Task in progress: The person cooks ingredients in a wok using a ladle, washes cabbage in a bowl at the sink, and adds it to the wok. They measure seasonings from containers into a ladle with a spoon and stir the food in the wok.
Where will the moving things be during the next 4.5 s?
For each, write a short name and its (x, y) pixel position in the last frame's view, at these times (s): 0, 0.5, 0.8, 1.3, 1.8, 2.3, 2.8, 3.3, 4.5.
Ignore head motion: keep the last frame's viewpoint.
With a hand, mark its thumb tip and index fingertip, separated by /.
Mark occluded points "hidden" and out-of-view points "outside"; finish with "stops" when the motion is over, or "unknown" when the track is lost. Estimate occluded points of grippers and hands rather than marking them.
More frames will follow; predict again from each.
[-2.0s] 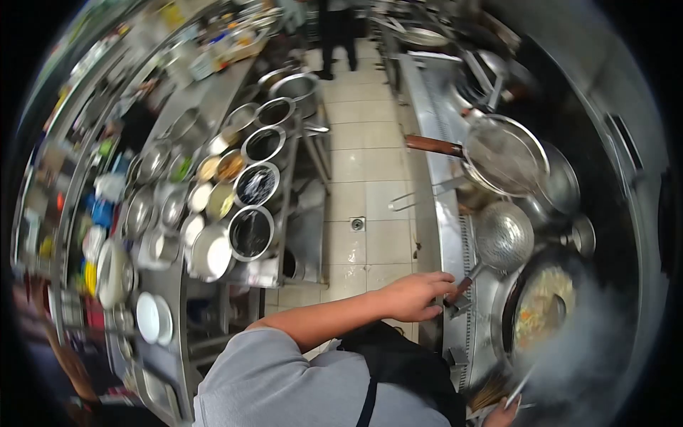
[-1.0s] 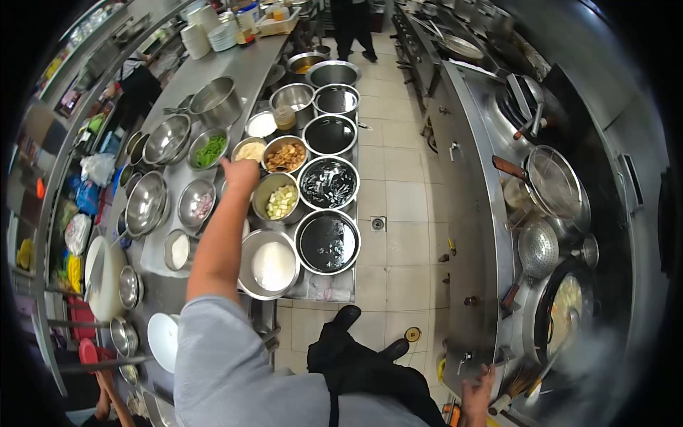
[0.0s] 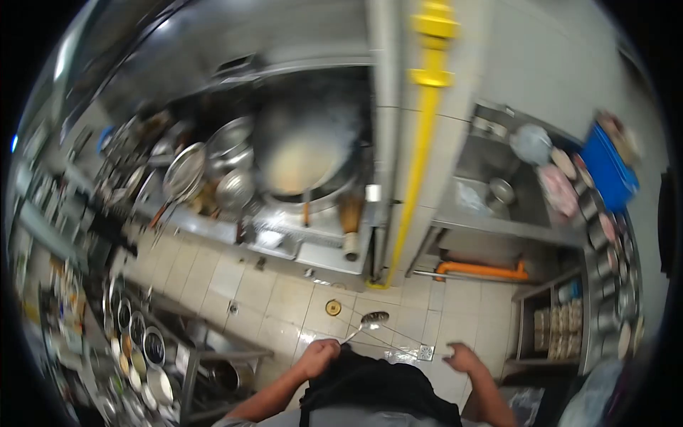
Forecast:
large steel spoon: (360, 329) (453, 256) (474, 199) (469, 205) (475, 180) (488, 163) (496, 155) (497, 167) (410, 302)
knotted translucent plastic bag of food: (471, 197) (471, 197) (471, 197) (464, 200) (487, 200) (497, 217) stops
left hand: (333, 345)/(331, 355) (435, 262)/(429, 272) (465, 210)/(466, 217) (479, 208)/(485, 221) (482, 187)/(488, 196) (489, 173)/(491, 180) (499, 159)/(500, 162) (500, 168)/(502, 171) (425, 305)/(432, 305)
right hand: (443, 359)/(448, 343) (483, 220)/(482, 214) (505, 198)/(505, 197) (457, 206)/(457, 203) (520, 198)/(521, 203) (500, 138)/(496, 139) (493, 153)/(491, 154) (493, 162)/(492, 164) (462, 284)/(456, 283)

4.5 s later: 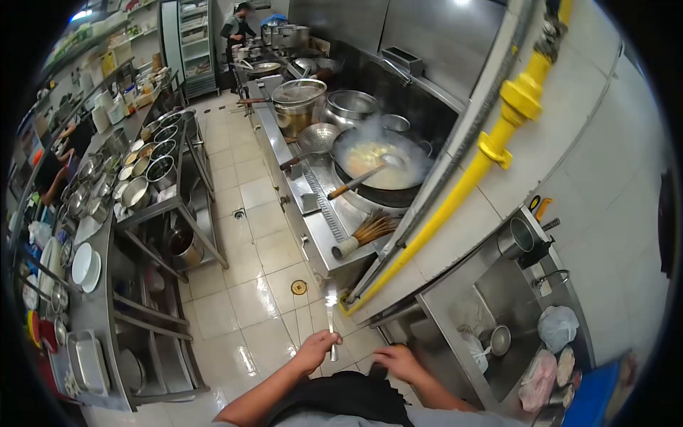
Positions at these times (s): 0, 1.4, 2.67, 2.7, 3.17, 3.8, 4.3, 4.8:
large steel spoon: (331, 318) (375, 137) (335, 124) (327, 121) (210, 111) (130, 132) (140, 114) (183, 168)
left hand: (337, 332)/(342, 339) (199, 262)/(196, 265) (188, 281)/(188, 286) (188, 282)/(188, 287) (185, 303)/(186, 305) (186, 321)/(188, 325) (184, 323)/(186, 326) (188, 321)/(188, 321)
right hand: (383, 356)/(380, 351) (383, 138)/(384, 140) (355, 123)/(354, 127) (349, 118)/(349, 122) (241, 72)/(242, 78) (149, 74)/(157, 78) (145, 79)/(158, 83) (208, 159)/(206, 165)

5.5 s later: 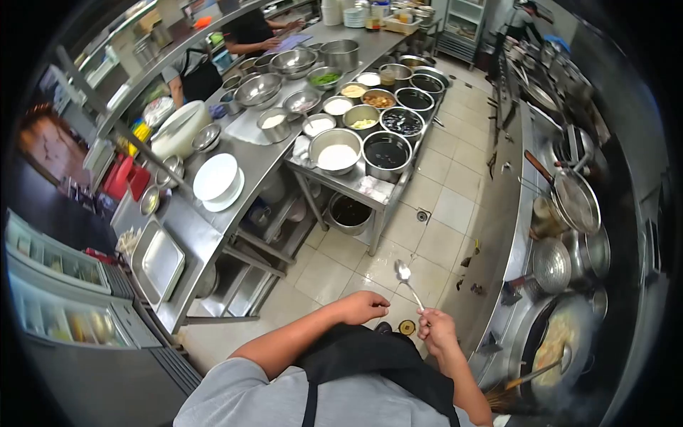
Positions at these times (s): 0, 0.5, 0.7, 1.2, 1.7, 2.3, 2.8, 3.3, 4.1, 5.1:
long steel ladle with wooden grip: (543, 369) (543, 369) (543, 369) (543, 369) (544, 363) (475, 101) (454, 108) (428, 121) (370, 125) (364, 128)
large steel spoon: (411, 288) (359, 192) (350, 178) (345, 191) stops
left hand: (384, 311)/(385, 304) (326, 263)/(328, 258) (314, 234)/(317, 230) (299, 220)/(300, 219) (275, 179)/(271, 180) (310, 117)/(309, 115) (296, 117)/(298, 111) (307, 123)/(309, 119) (297, 114)/(299, 117) (303, 104)/(306, 106)
right hand: (426, 311)/(421, 312) (358, 211)/(355, 213) (344, 192)/(342, 195) (521, 324)/(521, 326) (535, 370)/(534, 376) (436, 142)/(440, 146) (417, 143)/(421, 146) (396, 155)/(402, 157) (363, 149)/(367, 150) (359, 150)/(364, 151)

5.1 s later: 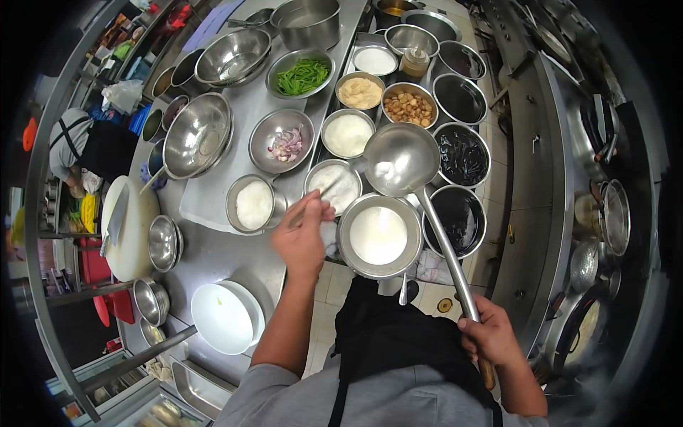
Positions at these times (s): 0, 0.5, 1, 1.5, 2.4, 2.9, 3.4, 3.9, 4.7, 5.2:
long steel ladle with wooden grip: (435, 224) (463, 208) (458, 197) (455, 195) (456, 186) (469, 174) (474, 173) (463, 159) (475, 157) (537, 201)
small steel seasoning spoon: (323, 192) (353, 155) (331, 153) (341, 159) (336, 146) (342, 115) (349, 114) (334, 101) (347, 112) hidden
left hand: (311, 201)/(314, 194) (356, 165)/(355, 157) (318, 155)/(320, 153) (333, 162)/(332, 158) (340, 158)/(337, 152) (347, 120)/(344, 115) (351, 109)/(351, 108) (331, 95)/(333, 94) (350, 105)/(350, 103) (314, 150)/(308, 148)
right hand: (462, 324)/(458, 302) (472, 318)/(471, 295) (468, 306)/(466, 282) (466, 300)/(463, 276) (461, 286)/(456, 264) (469, 277)/(465, 255) (472, 274)/(468, 253) (464, 254)/(458, 236) (467, 248)/(461, 230) (500, 271)/(489, 250)

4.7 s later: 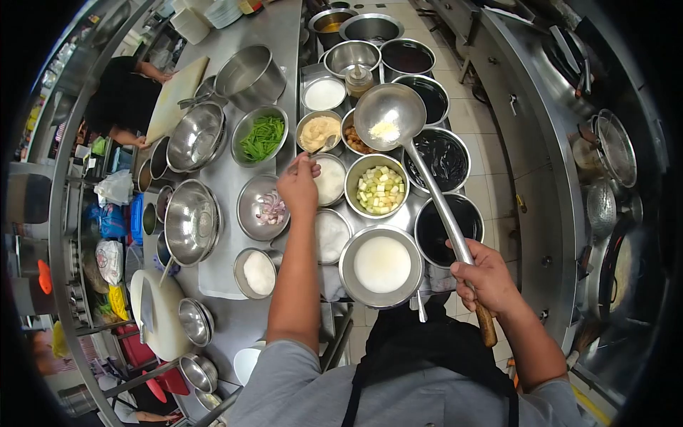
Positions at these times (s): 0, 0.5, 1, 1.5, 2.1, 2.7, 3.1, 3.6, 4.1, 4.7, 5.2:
long steel ladle with wooden grip: (430, 185) (514, 212) (645, 313) (638, 311) (638, 313) (640, 319) (631, 332) hidden hidden hidden (620, 362)
small steel seasoning spoon: (319, 151) hidden hidden hidden hidden hidden hidden hidden (314, 241) stops
left hand: (309, 158)/(310, 154) (283, 225)/(279, 222) (479, 246)/(455, 218) (597, 281)/(610, 255) (604, 278)/(617, 254) (577, 316)/(587, 296) (577, 323)/(587, 305) (474, 359)/(464, 351) (329, 320)/(332, 317) (317, 323)/(320, 316) (370, 368)/(379, 368)
right hand: (455, 268)/(448, 248) (495, 282)/(480, 261) (623, 332)/(621, 334) (616, 331)/(614, 330) (622, 330)/(620, 327) (615, 349)/(620, 341) (614, 337)/(619, 331) (606, 330)/(616, 320) (540, 344)/(541, 325) (537, 340)/(541, 324) (543, 322)/(547, 306)

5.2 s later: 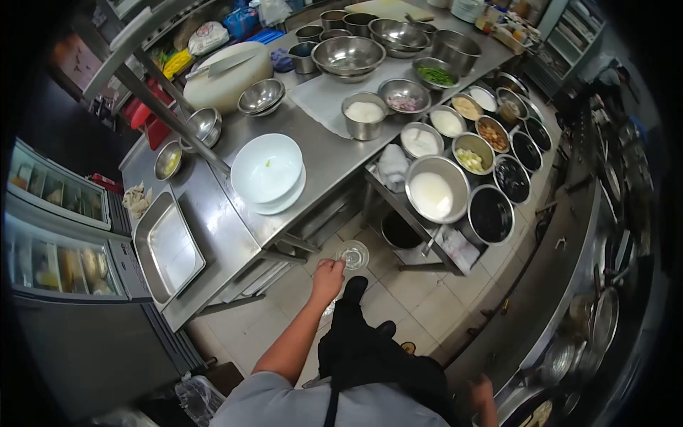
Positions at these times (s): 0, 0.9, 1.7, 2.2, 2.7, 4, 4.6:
long steel ladle with wooden grip: (539, 418) (539, 418) (539, 418) (539, 418) (539, 418) (539, 418) outside
clear glass mug: (353, 255) outside hidden hidden outside hidden hidden
left hand: (341, 258)/(340, 271) outside unknown
right hand: (469, 383)/(480, 375) (451, 390)/(458, 385) (446, 384)/(452, 380) (440, 382)/(445, 373) (446, 384)/(451, 373) outside outside

